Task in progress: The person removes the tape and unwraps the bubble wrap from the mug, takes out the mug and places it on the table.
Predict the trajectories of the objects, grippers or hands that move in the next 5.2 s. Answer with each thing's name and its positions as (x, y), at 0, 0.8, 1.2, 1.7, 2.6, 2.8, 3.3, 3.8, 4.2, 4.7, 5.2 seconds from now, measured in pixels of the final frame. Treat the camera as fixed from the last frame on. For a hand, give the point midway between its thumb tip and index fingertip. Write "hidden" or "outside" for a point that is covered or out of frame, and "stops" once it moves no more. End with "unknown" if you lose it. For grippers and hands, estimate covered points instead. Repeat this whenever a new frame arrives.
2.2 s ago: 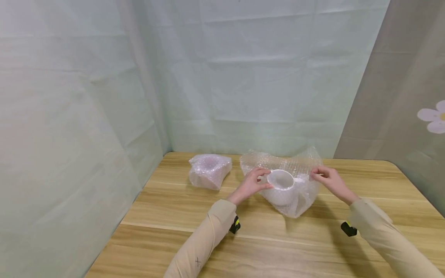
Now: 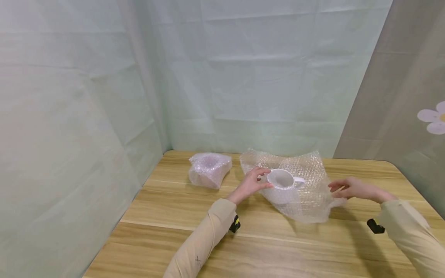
left hand: (265, 179) (265, 179) (265, 179) (265, 179) (265, 179) (265, 179) (266, 179) (263, 176) (258, 176) (250, 183) (244, 185)
right hand: (325, 192) (302, 170) (288, 165) (280, 164) (283, 175) stops

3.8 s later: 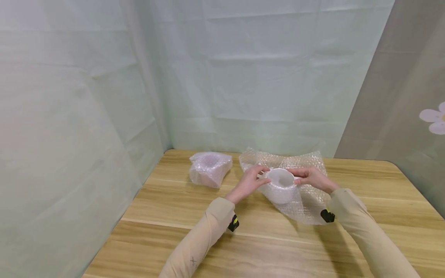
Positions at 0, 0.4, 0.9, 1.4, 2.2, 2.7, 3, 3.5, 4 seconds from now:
left hand: (264, 175) (258, 176) (250, 182) (245, 184) (243, 196) (238, 200) (236, 201) stops

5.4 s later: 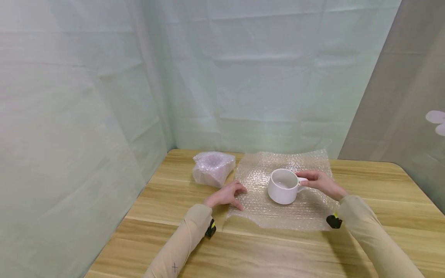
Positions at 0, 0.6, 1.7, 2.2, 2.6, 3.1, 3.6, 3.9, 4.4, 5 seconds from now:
white mug: (283, 187) (284, 187) (283, 187) (284, 187) (288, 184) (296, 181) (306, 178) (313, 177) (326, 177) (341, 176)
right hand: (291, 179) (293, 181) (293, 181) (293, 181) (297, 178) (307, 174) (319, 173) (326, 172) (339, 172) (355, 172)

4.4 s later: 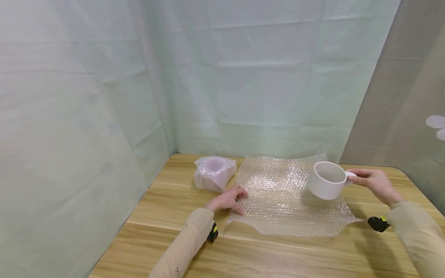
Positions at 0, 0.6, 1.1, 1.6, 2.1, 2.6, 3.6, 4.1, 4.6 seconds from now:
white mug: (327, 181) (342, 180) (355, 181) (361, 185) (361, 187) stops
right hand: (340, 176) (356, 176) (369, 178) (376, 182) (374, 184) (373, 187) (373, 186) (373, 186) (381, 173)

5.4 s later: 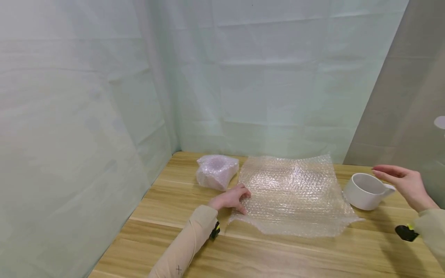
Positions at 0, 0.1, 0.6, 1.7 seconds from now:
right hand: (369, 170) (365, 171) (349, 172) unknown

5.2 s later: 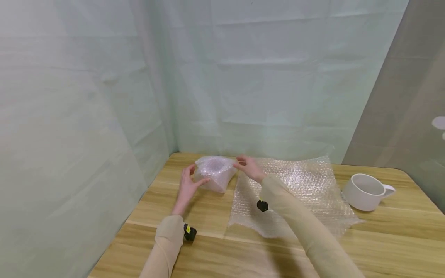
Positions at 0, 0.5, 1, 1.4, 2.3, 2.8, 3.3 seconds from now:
right hand: (227, 161) (224, 162) (224, 162) (224, 163) (217, 163) (221, 159) unknown

